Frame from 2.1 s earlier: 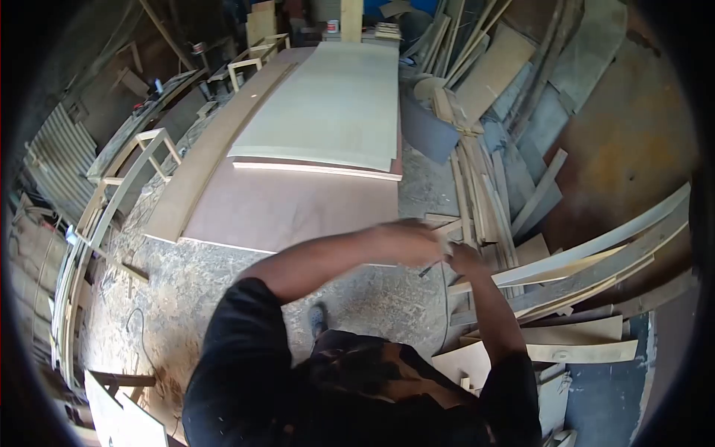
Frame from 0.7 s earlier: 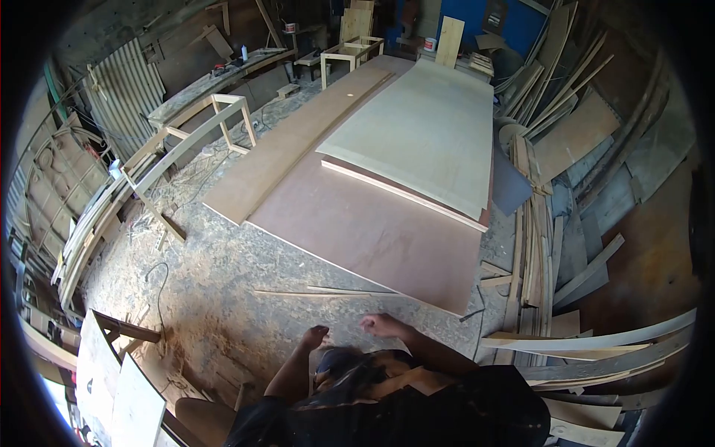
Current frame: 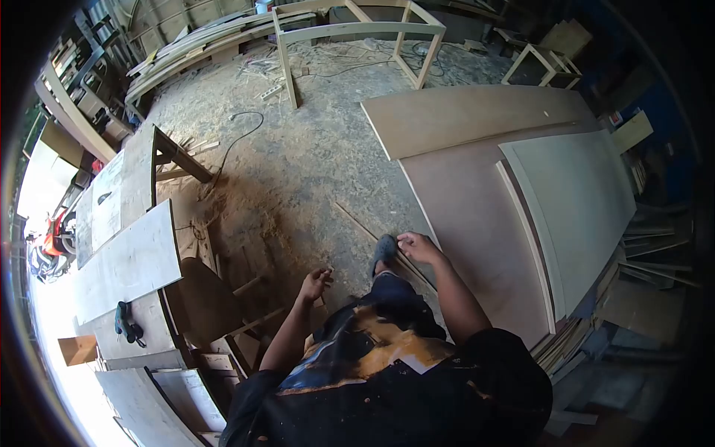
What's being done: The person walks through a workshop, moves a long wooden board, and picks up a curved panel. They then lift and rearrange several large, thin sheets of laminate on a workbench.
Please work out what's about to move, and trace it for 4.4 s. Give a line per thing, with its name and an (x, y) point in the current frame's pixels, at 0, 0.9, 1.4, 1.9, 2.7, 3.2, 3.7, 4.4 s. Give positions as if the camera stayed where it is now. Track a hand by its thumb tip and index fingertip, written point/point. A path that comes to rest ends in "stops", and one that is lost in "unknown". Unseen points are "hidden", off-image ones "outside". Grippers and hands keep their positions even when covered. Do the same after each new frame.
left hand: (327, 272)/(330, 272) (259, 165)/(263, 168) (243, 105)/(246, 110) (283, 51)/(283, 53) (287, 28)/(286, 28) (308, 13)/(308, 14) (398, 26)/(401, 25) (438, 35)/(436, 36)
right hand: (401, 245)/(400, 240) (406, 75)/(411, 79) (394, 82)/(393, 85) (373, 40)/(371, 44) (376, 30)/(375, 33) (379, 57)/(378, 61) (417, 50)/(416, 53) (457, 52)/(455, 54)

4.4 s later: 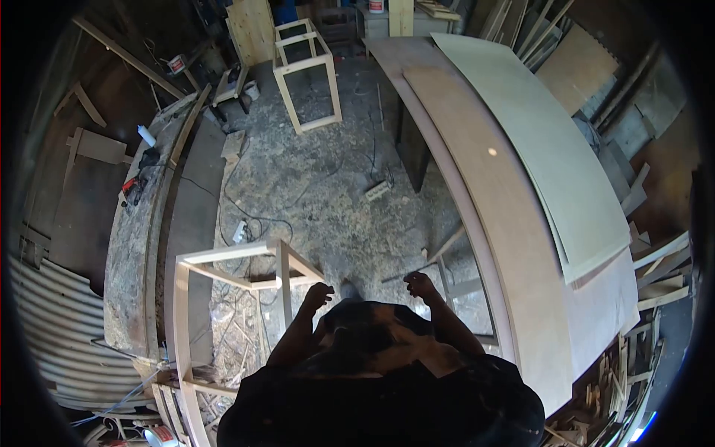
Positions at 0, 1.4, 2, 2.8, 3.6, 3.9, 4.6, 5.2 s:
long open wooden frame: (305, 73) (305, 73) (305, 73) (300, 61) (282, 57) (280, 56) (297, 24) (297, 24)
left hand: (331, 287)/(330, 290) (295, 141)/(295, 145) (301, 87)/(303, 89) (297, 57)/(303, 65) (267, 67)/(271, 71) (247, 72)/(246, 76) (306, 39)/(306, 41) (330, 50)/(329, 52)
right hand: (406, 279)/(405, 281) (366, 129)/(367, 128) (360, 103)/(359, 106) (357, 74)/(356, 76) (347, 77)/(347, 79) (350, 68)/(351, 69) (360, 40)/(361, 43) (358, 43)/(357, 47)

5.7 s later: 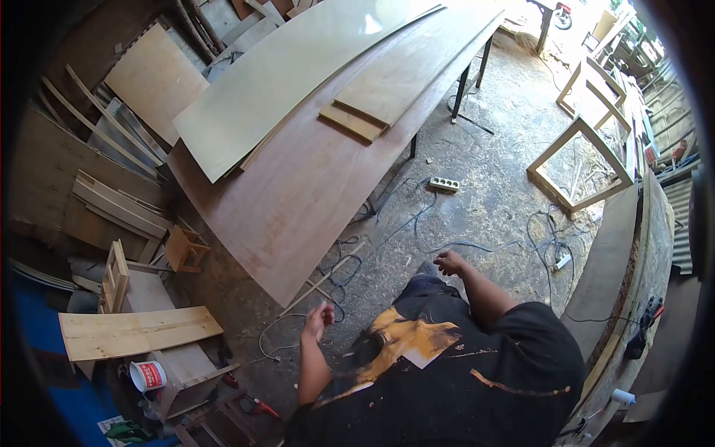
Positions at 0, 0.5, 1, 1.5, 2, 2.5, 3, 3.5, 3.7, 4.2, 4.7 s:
long narrow plywood board: (419, 58) (419, 58) (419, 58) (419, 58) (419, 58) (419, 58) (421, 45) (424, 25) (418, 21) (398, 24) (389, 33)
left hand: (324, 303)/(332, 309) (406, 170)/(405, 176) (391, 112)/(387, 110) (372, 93)/(370, 93) (393, 115)/(391, 111) (409, 111)/(406, 105) (399, 111)/(406, 93) (391, 66)/(394, 51) (373, 51)/(377, 40) (341, 47)/(343, 32) (332, 47)/(336, 34)
right hand: (434, 262)/(436, 265) (504, 221)/(502, 223) (498, 191)/(496, 194) (499, 159)/(497, 162) (471, 125)/(471, 129) (468, 145)/(468, 149) (466, 134)/(465, 138) (469, 147)/(467, 149) (469, 144)/(468, 146) (475, 150)/(473, 152) (478, 153)/(476, 155)

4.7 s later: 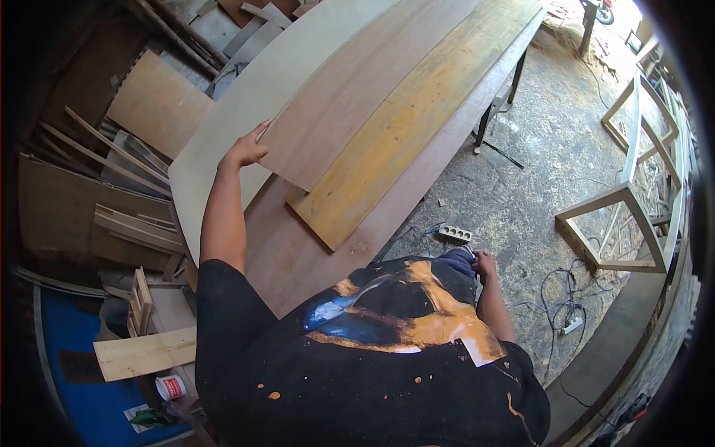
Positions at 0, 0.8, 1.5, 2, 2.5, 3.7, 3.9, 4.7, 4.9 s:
long narrow plywood board: (357, 84) (361, 72) (368, 70) stops
left hand: (260, 150)/(268, 120) (280, 136)/(272, 119) (280, 137)/(272, 119) (282, 134)/(271, 119) stops

